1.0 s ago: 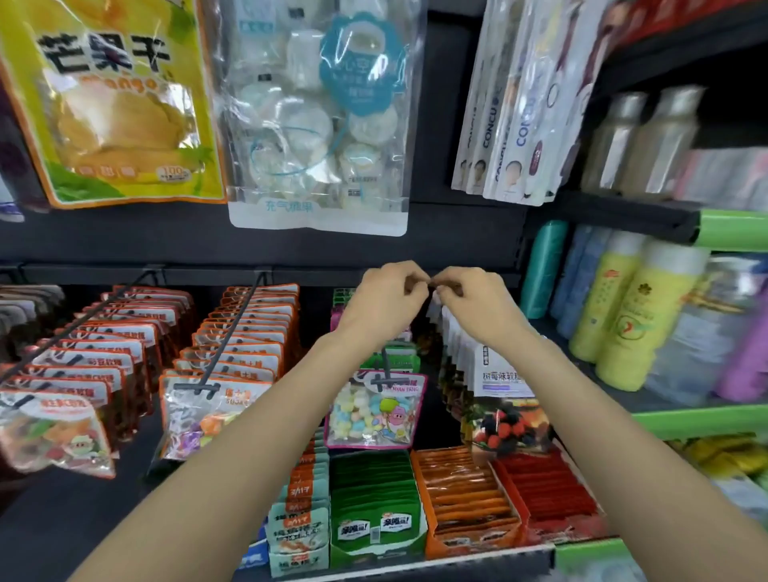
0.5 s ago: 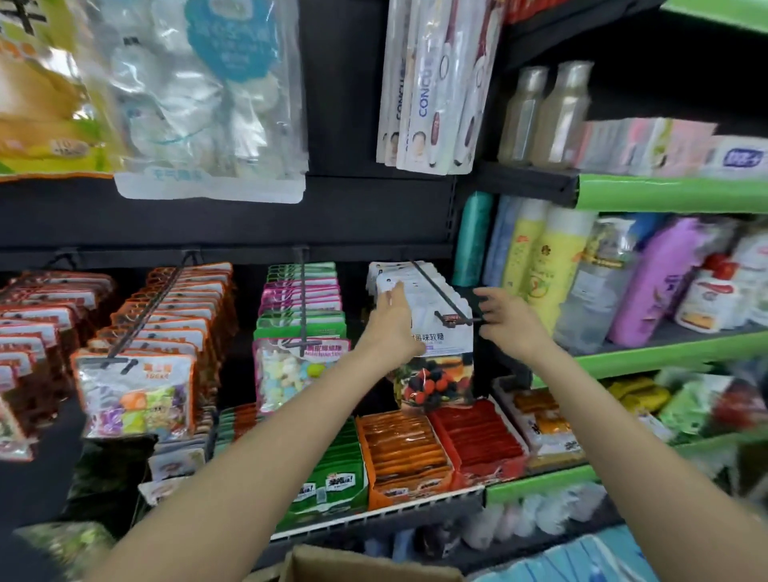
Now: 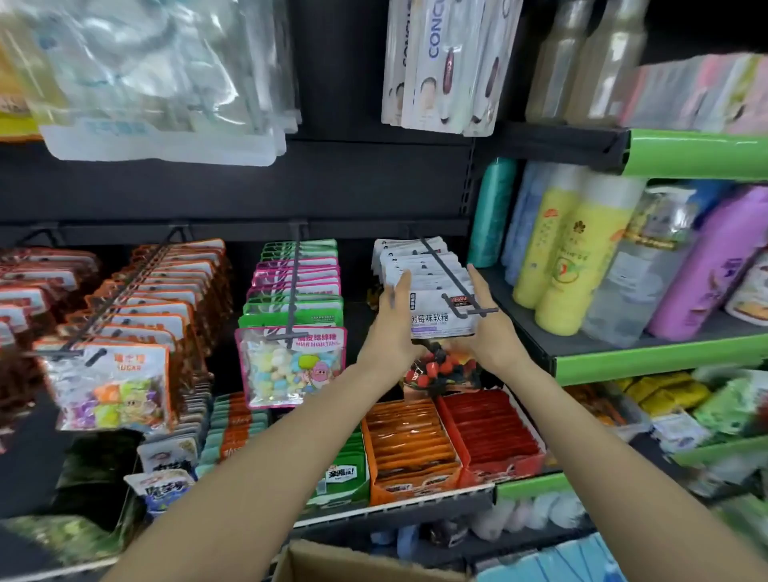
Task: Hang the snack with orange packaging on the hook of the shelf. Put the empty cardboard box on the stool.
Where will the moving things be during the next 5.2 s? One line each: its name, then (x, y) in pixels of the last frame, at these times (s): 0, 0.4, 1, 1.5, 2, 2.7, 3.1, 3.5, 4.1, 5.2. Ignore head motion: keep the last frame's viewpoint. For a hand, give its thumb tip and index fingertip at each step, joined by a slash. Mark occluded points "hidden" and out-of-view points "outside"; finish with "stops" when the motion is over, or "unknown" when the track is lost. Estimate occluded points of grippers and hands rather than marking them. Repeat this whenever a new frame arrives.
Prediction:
white berry gummy pouches: (437, 326) (436, 330) (437, 327) (434, 330) (434, 331) (437, 331) (440, 331) (437, 343) stops
left hand: (428, 351)/(404, 267) (397, 270)/(395, 243) (407, 254)/(404, 251) (404, 250)/(403, 253) (406, 249)/(404, 244) (436, 307)/(441, 271) (419, 335)/(425, 297) (383, 473)/(389, 466) outside unknown
right hand: (441, 342)/(469, 266) (456, 322)/(461, 254) (435, 254)/(427, 249) (441, 246)/(434, 235) (438, 249)/(434, 238) (456, 304)/(449, 279) (469, 332)/(466, 300) (422, 482)/(409, 459) outside unknown

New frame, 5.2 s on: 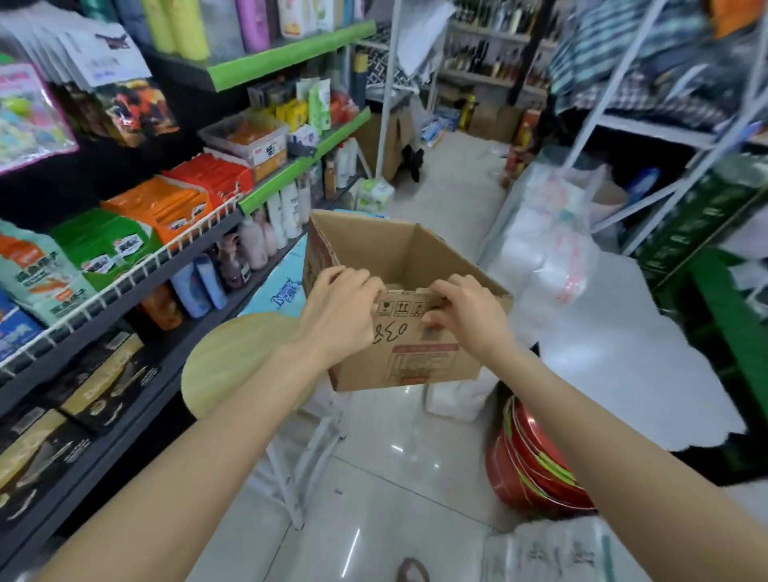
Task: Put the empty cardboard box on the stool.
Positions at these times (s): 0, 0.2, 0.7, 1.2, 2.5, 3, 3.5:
empty cardboard box: (402, 300) (486, 266) (722, 254) outside (681, 261) (674, 267) (674, 268)
left hand: (367, 305)/(373, 300) (452, 310)/(453, 282) (681, 289)/(675, 267) (700, 291)/(714, 289) (629, 301)/(635, 296) (628, 301)/(629, 305) (629, 296)/(631, 299)
right hand: (421, 311)/(427, 297) (506, 301)/(517, 286) (714, 315)/(737, 307) (764, 320)/outside (663, 332)/(668, 319) (673, 317)/(661, 316) (664, 316)/(653, 314)

